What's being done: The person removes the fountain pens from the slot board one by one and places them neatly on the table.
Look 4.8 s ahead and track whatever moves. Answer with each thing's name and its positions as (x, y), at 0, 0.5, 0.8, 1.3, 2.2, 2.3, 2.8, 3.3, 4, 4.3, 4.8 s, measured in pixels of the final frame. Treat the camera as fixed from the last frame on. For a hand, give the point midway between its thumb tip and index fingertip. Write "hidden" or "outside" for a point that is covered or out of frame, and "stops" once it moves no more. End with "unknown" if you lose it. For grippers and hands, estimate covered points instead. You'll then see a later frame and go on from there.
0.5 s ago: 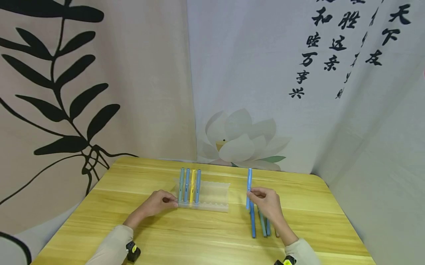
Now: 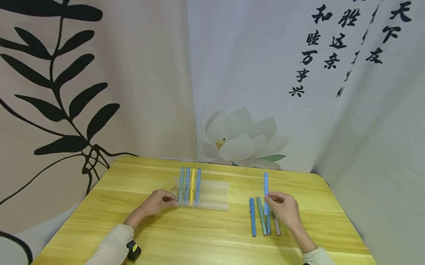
bright blue fountain pen: (266, 194) (276, 201) (280, 207) (284, 216) (279, 219) stops
right hand: (261, 196) (273, 204) (276, 209) (280, 216) (272, 200) (268, 196) (246, 189) (225, 187) (202, 190) (197, 190) (193, 191)

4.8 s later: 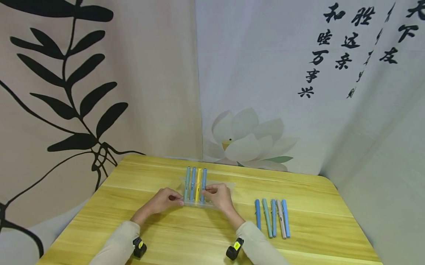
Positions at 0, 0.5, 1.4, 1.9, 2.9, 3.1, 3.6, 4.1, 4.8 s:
grey-blue fountain pen: (203, 186) (203, 186) (214, 180) (229, 182) (262, 189) (268, 192) (282, 200) (292, 207) (295, 217)
right hand: (199, 191) (199, 190) (209, 183) (225, 184) (257, 191) (264, 193) (277, 200) (287, 208) (291, 217)

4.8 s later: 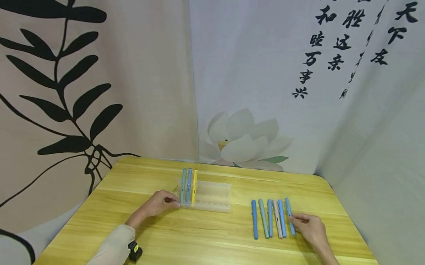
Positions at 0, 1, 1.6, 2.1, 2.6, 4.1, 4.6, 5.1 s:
right hand: (287, 217) (286, 210) (258, 195) (237, 192) (218, 190) (189, 192) (189, 192) (192, 187)

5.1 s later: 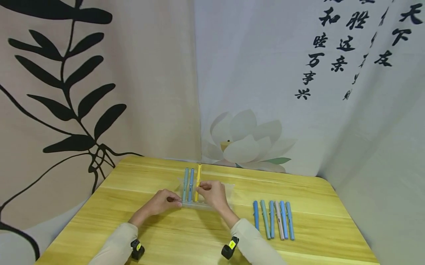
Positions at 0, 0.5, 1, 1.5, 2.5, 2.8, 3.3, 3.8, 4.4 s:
yellow fountain pen: (198, 183) (212, 183) (228, 184) (248, 187) (282, 198) (291, 203) (298, 210) (299, 217) (298, 221)
right hand: (194, 186) (207, 186) (223, 187) (242, 190) (277, 200) (286, 205) (294, 213) (296, 219) (295, 222)

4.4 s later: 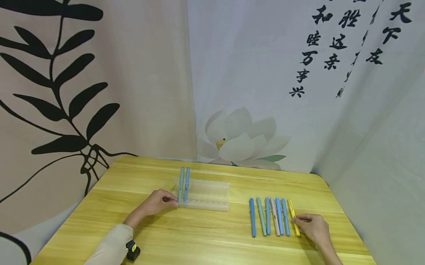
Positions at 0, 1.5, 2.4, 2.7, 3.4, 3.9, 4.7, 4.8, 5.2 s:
light blue fountain pen: (187, 185) (187, 185) (187, 185) (187, 185) (187, 185) (187, 185) (191, 180) (192, 180) (201, 179)
right hand: (291, 219) (242, 190) (202, 189) (192, 190) (183, 188) (182, 190) (186, 182) (187, 182) (196, 180)

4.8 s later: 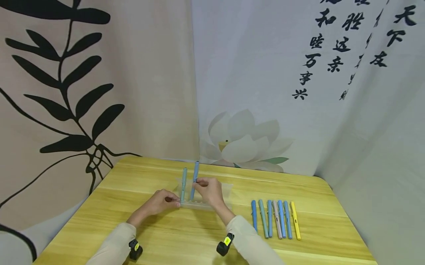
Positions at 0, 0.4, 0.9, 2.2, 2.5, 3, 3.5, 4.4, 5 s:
light blue fountain pen: (195, 180) (204, 179) (216, 180) (247, 186) (255, 189) (270, 192) (281, 196) (299, 202) (305, 211)
right hand: (190, 182) (199, 181) (212, 182) (243, 188) (251, 190) (265, 193) (277, 197) (295, 204) (301, 213)

